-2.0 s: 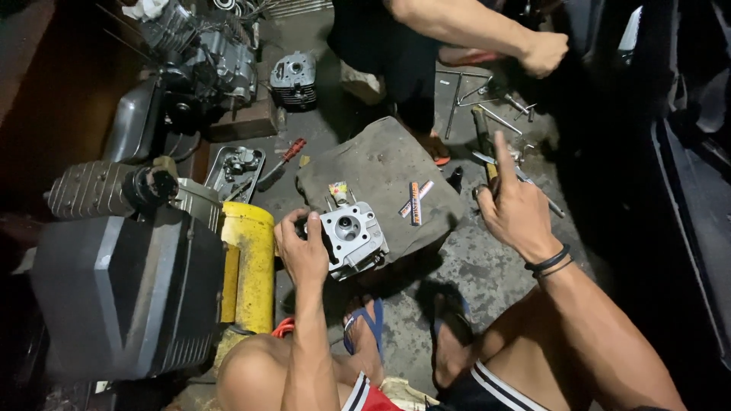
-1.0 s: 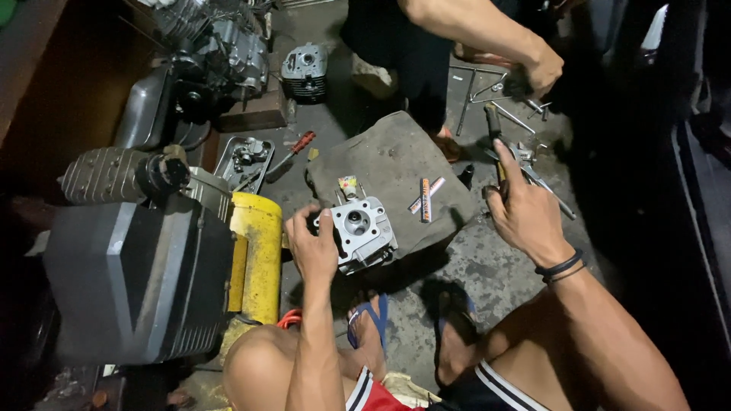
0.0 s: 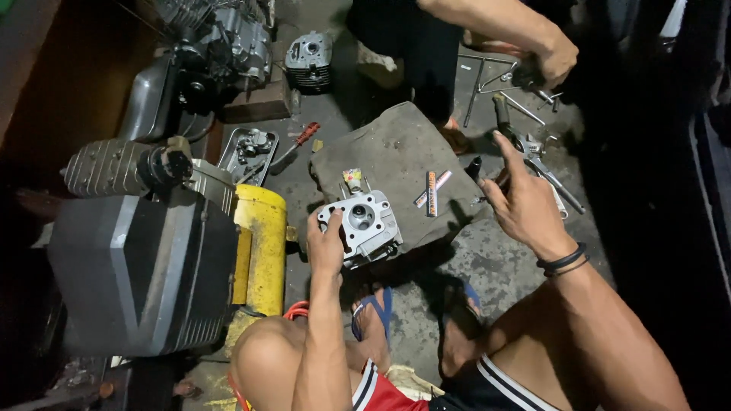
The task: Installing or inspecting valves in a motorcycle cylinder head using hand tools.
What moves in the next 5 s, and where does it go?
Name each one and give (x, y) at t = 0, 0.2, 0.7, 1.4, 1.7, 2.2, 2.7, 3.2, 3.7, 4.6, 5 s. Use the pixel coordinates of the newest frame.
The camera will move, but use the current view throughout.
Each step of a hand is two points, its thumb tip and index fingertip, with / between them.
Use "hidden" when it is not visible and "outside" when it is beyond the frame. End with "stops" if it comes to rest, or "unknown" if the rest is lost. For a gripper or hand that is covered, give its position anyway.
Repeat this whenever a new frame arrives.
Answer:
silver motorcycle cylinder head with studs: (365, 227) (365, 228) (392, 238) (380, 226) stops
thin metal hand tool: (491, 183) (488, 188) (468, 189) (398, 204) (400, 202) (399, 201) (396, 199) (397, 195) (398, 194) (405, 188) (398, 192)
left hand: (340, 207)/(323, 205) (344, 207)/(323, 203) (388, 224)/(379, 208) (388, 227)/(378, 214) (388, 224)/(379, 211) (389, 225)/(379, 210) (388, 225)/(378, 211) (388, 225)/(377, 211) (388, 224)/(377, 210) (387, 225)/(371, 213) (387, 222)/(370, 211)
right hand: (489, 185)/(498, 135) (481, 189)/(477, 166) (460, 203)/(459, 185) (395, 212)/(395, 208) (400, 208)/(403, 208) (397, 205)/(401, 207) (396, 204)/(397, 205) (402, 207)/(405, 200) (410, 208)/(407, 198) (415, 204)/(414, 189) (400, 203)/(404, 200)

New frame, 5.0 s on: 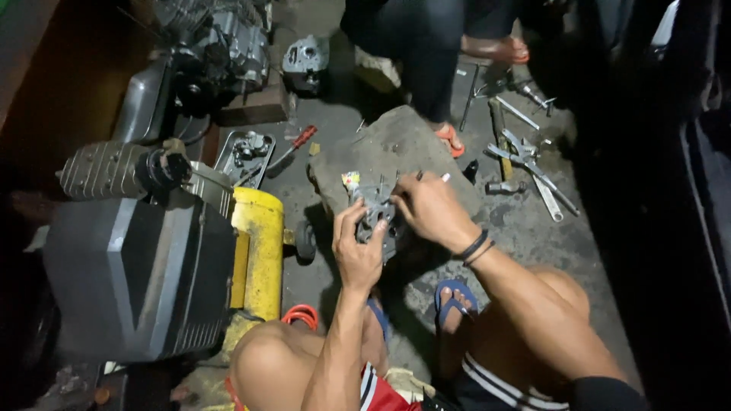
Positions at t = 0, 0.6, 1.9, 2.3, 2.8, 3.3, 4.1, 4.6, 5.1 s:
right hand: (399, 202)/(403, 199) (411, 195)/(414, 191) (388, 199)/(398, 198) (398, 201)/(403, 198) (394, 203)/(400, 201) (399, 199)/(402, 199) (403, 192)/(405, 191) (403, 193)/(407, 191) (410, 189)/(414, 182)

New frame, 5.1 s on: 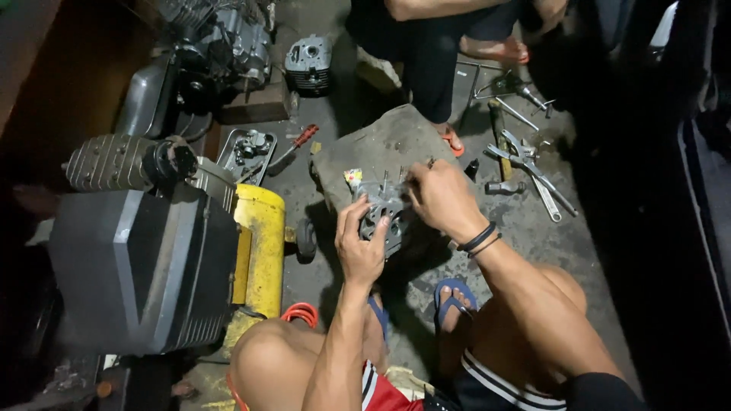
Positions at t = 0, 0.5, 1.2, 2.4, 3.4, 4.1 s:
thin metal hand tool: (409, 182) (409, 182) (404, 186) (411, 187) (439, 174) (451, 159)
left hand: (389, 218)/(375, 206) (391, 218)/(376, 207) (391, 219)/(376, 208) (393, 219)/(377, 207) (381, 211)/(373, 190) (378, 209)/(368, 188)
right hand: (412, 188)/(416, 181) (411, 191)/(416, 185) (404, 197)/(406, 190) (414, 194)/(415, 193) (437, 186)/(430, 170) (452, 173)/(450, 165)

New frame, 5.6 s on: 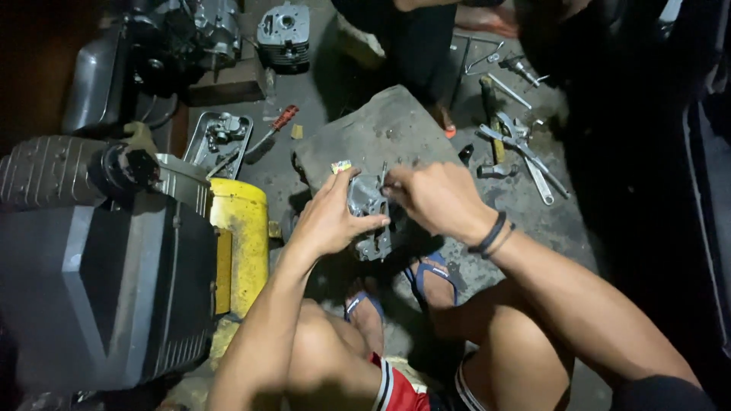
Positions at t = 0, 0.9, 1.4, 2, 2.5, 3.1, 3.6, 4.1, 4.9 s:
silver motorcycle cylinder head with studs: (369, 212) (377, 217) stops
thin metal hand tool: (388, 186) (406, 158) (419, 146) (415, 146) (422, 151) (419, 150) (416, 150) (398, 161) (400, 159)
right hand: (398, 196)/(400, 189) (400, 164)/(409, 160) (417, 152)/(419, 149) (409, 154)/(413, 155) (416, 157)/(421, 154) (414, 155)/(418, 151) (408, 162)/(415, 157) (391, 171)/(391, 166) (395, 165)/(397, 164)

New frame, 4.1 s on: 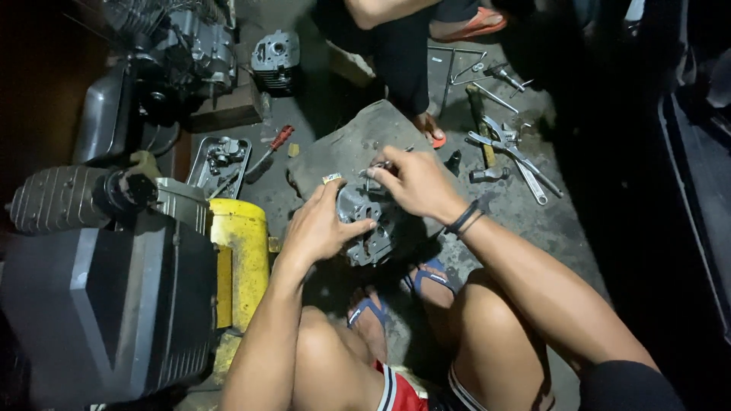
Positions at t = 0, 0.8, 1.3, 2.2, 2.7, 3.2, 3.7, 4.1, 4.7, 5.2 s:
thin metal hand tool: (383, 166) (386, 164) (397, 154) (401, 163) (408, 157) (401, 159) (404, 155) (399, 156) (398, 157) (395, 161)
right hand: (376, 175)/(377, 170) (381, 170)/(384, 169) (388, 162)/(392, 162) (395, 170)/(396, 168) (404, 162)/(409, 162) (396, 166)/(400, 166) (398, 164)/(401, 163) (394, 165)/(394, 164) (394, 166)/(396, 166) (389, 169)/(391, 167)

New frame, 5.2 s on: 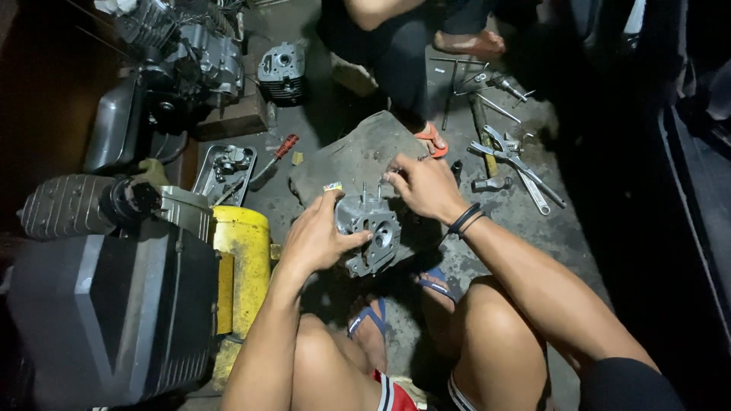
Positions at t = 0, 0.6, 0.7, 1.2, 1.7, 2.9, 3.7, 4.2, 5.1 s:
right hand: (392, 178)/(394, 176) (397, 173)/(398, 171) (397, 171)/(399, 168) (394, 169)/(397, 167) (397, 168)/(398, 166) (388, 176)/(390, 174) (393, 163)/(399, 161) (386, 177)/(390, 175) (403, 170)/(404, 168)

